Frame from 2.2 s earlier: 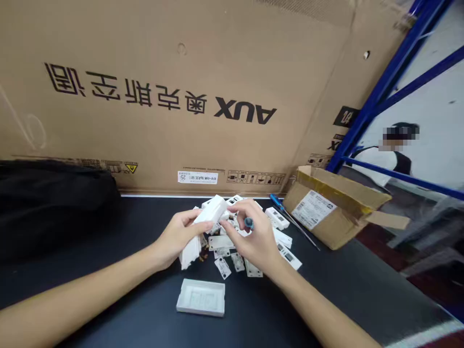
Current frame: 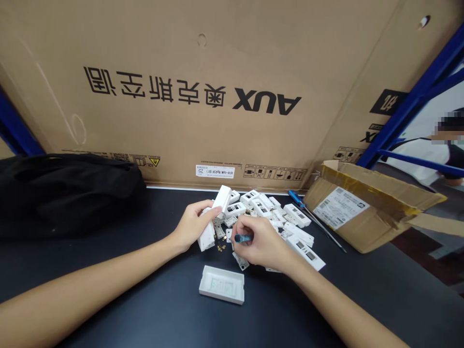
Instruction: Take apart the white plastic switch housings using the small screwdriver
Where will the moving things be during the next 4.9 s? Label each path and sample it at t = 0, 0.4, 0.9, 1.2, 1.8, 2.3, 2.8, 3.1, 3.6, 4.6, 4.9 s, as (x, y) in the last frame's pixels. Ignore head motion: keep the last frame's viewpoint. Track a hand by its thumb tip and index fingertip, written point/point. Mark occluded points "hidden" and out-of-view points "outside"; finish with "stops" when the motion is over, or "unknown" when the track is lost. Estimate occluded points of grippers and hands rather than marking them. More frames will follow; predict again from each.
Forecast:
small translucent blue screwdriver: (244, 239) (247, 228) (246, 225) (252, 223) (254, 223) (266, 233) (257, 232) (253, 232) (251, 223) (245, 222) (264, 208)
white switch housing with slots: (221, 201) (227, 207) (235, 214) (240, 211) (242, 212) (238, 229) (238, 216) (237, 221) (231, 217) (230, 222) (249, 213)
flat white backing plate: hidden hidden hidden (195, 200) (184, 206) (182, 206) (182, 206) (182, 206) (182, 206) (182, 206) hidden
left hand: (222, 207)/(221, 214) (227, 215)/(225, 223) (224, 209)/(226, 215) (193, 181)/(195, 193) (186, 212)/(184, 208) (247, 239)/(254, 215) (228, 227)/(235, 223) (232, 229)/(240, 215) (222, 224)/(233, 215) (229, 226)/(239, 207) (216, 204)/(217, 194)
right hand: (242, 243)/(245, 239) (232, 231)/(235, 205) (229, 233)/(238, 199) (233, 229)/(243, 197) (238, 230)/(244, 196) (241, 253)/(238, 204) (241, 226)/(241, 211) (248, 227)/(243, 221) (239, 222)/(235, 224) (239, 221)/(229, 209) (257, 210)/(248, 200)

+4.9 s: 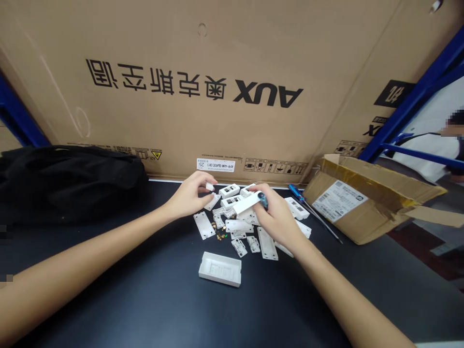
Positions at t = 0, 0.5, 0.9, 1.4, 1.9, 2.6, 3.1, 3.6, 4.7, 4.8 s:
small translucent blue screwdriver: (262, 199) (259, 203) (259, 203) (276, 206) (283, 220) (296, 245) (257, 239) (254, 249) (262, 231) (258, 235)
white switch housing with slots: (247, 203) (246, 207) (247, 206) (261, 205) hidden hidden (320, 242) stops
flat white backing plate: hidden hidden hidden (181, 192) (179, 190) (216, 206) (225, 222) (227, 225) (197, 191) (197, 191)
small white rocker button: (210, 187) (204, 187) (203, 198) stops
white switch module with copper contacts: hidden hidden hidden (182, 191) (179, 188) (216, 203) (225, 215) (229, 219) (234, 208) (231, 210)
left hand: (216, 195)/(218, 186) (207, 189)/(203, 185) (198, 195)/(202, 196) (181, 196)/(180, 189) (180, 195)/(179, 189) (218, 212)/(211, 204) (230, 238)/(229, 213) (231, 239)/(233, 215) (221, 197)/(225, 205) (230, 209)/(229, 216)
right hand: (256, 201)/(248, 191) (256, 206)/(248, 199) (258, 207)/(250, 199) (271, 208)/(265, 201) unknown

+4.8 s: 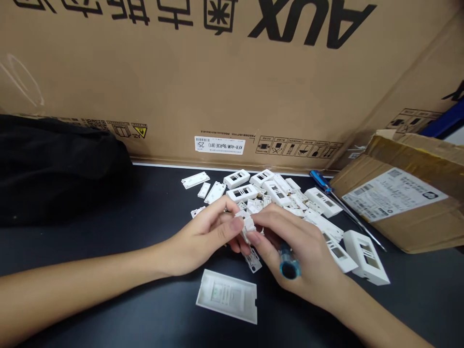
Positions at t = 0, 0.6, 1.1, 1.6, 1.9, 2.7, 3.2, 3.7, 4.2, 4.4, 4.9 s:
small translucent blue screwdriver: (289, 266) (251, 282) (252, 278) (250, 274) (252, 283) (282, 265) (278, 261) (281, 252) (274, 243) (247, 247) (236, 261)
white switch module with copper contacts: (246, 226) (237, 230) (242, 231) (243, 231) (243, 231) (239, 253) (236, 236) (234, 234) (232, 228) (231, 236) (223, 246)
left hand: (242, 218)/(240, 223) (240, 244)/(237, 233) (250, 242)/(241, 236) (250, 241)/(239, 237) (251, 243)/(240, 239) (241, 235)/(246, 252) (239, 219)/(239, 247) (236, 214)/(242, 247) (235, 205)/(241, 236) (235, 212)/(235, 244) (230, 212)/(230, 245)
right hand: (254, 231)/(246, 230) (253, 242)/(243, 223) (255, 237)/(250, 234) (260, 239)/(251, 238) (257, 239)/(246, 232) (240, 263)/(245, 246) (237, 243)/(239, 231) (229, 248)/(242, 230) (228, 237)/(241, 222) (226, 242)/(246, 237) (216, 248)/(234, 243)

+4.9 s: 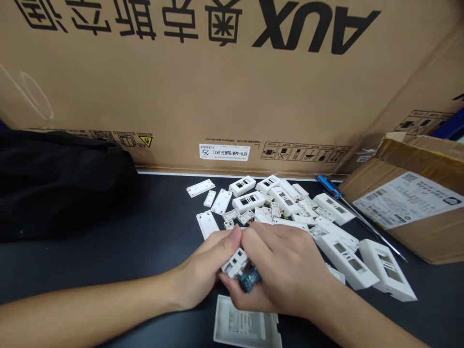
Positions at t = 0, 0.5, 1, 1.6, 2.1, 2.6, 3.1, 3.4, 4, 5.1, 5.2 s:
small translucent blue screwdriver: (250, 279) (257, 270) (272, 265) (284, 243) (276, 251) (273, 255) (273, 249) (271, 252) (198, 236) (220, 188) (220, 186)
white switch module with copper contacts: (236, 262) (236, 246) (233, 234) (205, 194) (210, 193) (209, 191) (204, 193) (204, 190) (169, 201) hidden hidden
small white switch module lid: hidden (247, 254) (252, 242) (263, 232) (258, 236) (254, 241) (257, 235) (253, 238) (183, 237) (186, 232) (186, 232)
left hand: (242, 226)/(242, 260) (238, 214)/(248, 251) (234, 206)/(248, 233) (205, 185)/(202, 192) (217, 197)/(212, 188) (217, 196)/(209, 188) (214, 194)/(206, 191) (213, 194)/(207, 184) (172, 207)/(175, 205) (180, 207)/(197, 211) (179, 207)/(197, 211)
right hand: (227, 264)/(246, 258) (237, 252)/(253, 255) (241, 251)/(243, 229) (254, 243)/(252, 223) (253, 248)/(247, 226) (250, 252)/(244, 227) (258, 249)/(247, 224) (247, 252)/(243, 225) (173, 264)/(185, 223) (227, 190)/(217, 188) (227, 189)/(219, 189)

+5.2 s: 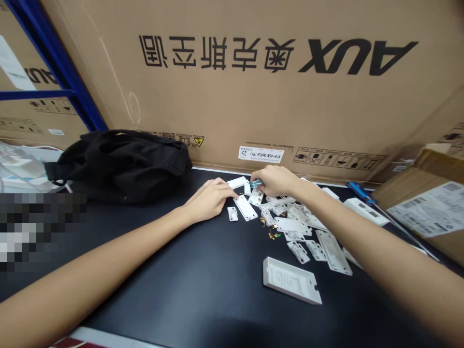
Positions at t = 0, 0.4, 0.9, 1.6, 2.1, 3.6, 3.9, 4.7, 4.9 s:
small translucent blue screwdriver: (256, 183) (259, 176) (276, 180) (266, 192) (258, 173) (261, 186) (262, 183) (375, 244) (356, 244)
white tray-shaped switch cover: (291, 280) (291, 280) (291, 280) (291, 280) (291, 280) (291, 280) (291, 280) (327, 258) (309, 249)
left hand: (225, 195)/(239, 200) (226, 197)/(239, 200) (228, 199)/(237, 204) (229, 198)/(234, 205) (240, 203)/(246, 201) (239, 201)/(247, 198) (240, 201)/(245, 196) (245, 226)/(245, 210) (279, 270)/(279, 216)
right hand: (263, 185)/(255, 185) (267, 182)/(267, 186) (276, 183)/(276, 182) (279, 189)/(271, 192) (270, 176)/(264, 174) (268, 189)/(260, 189) (269, 187)/(263, 188) (343, 279)/(328, 238) (321, 270)/(313, 235)

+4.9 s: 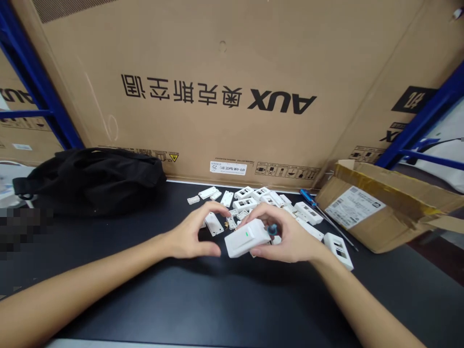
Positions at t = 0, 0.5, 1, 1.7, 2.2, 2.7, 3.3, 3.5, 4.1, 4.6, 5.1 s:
small translucent blue screwdriver: (273, 229) (257, 235) (245, 251) (241, 247) (241, 244) (243, 247) (244, 236) (250, 230) (254, 226) (255, 225) (246, 239)
white tray-shaped switch cover: (247, 238) (232, 234) (233, 227) (233, 228) (232, 226) (231, 226) (232, 219) (235, 218) (236, 222) (234, 221) (230, 225)
left hand: (222, 254)/(228, 214) (231, 230)/(234, 218) (225, 223)/(231, 212) (227, 225)/(234, 217) (228, 223)/(230, 219) (229, 223)/(231, 218) (227, 213)/(230, 216) (226, 219)/(230, 217) (223, 225)/(224, 227) (223, 226)/(223, 228) (221, 228)/(220, 231)
right hand: (252, 251)/(248, 226) (234, 231)/(241, 206) (231, 234)/(228, 220) (232, 235)/(230, 220) (234, 236)/(229, 222) (233, 234)/(229, 221) (224, 232)/(224, 220) (227, 231)/(226, 219) (232, 228)/(227, 225) (231, 227)/(227, 227) (225, 244)/(222, 227)

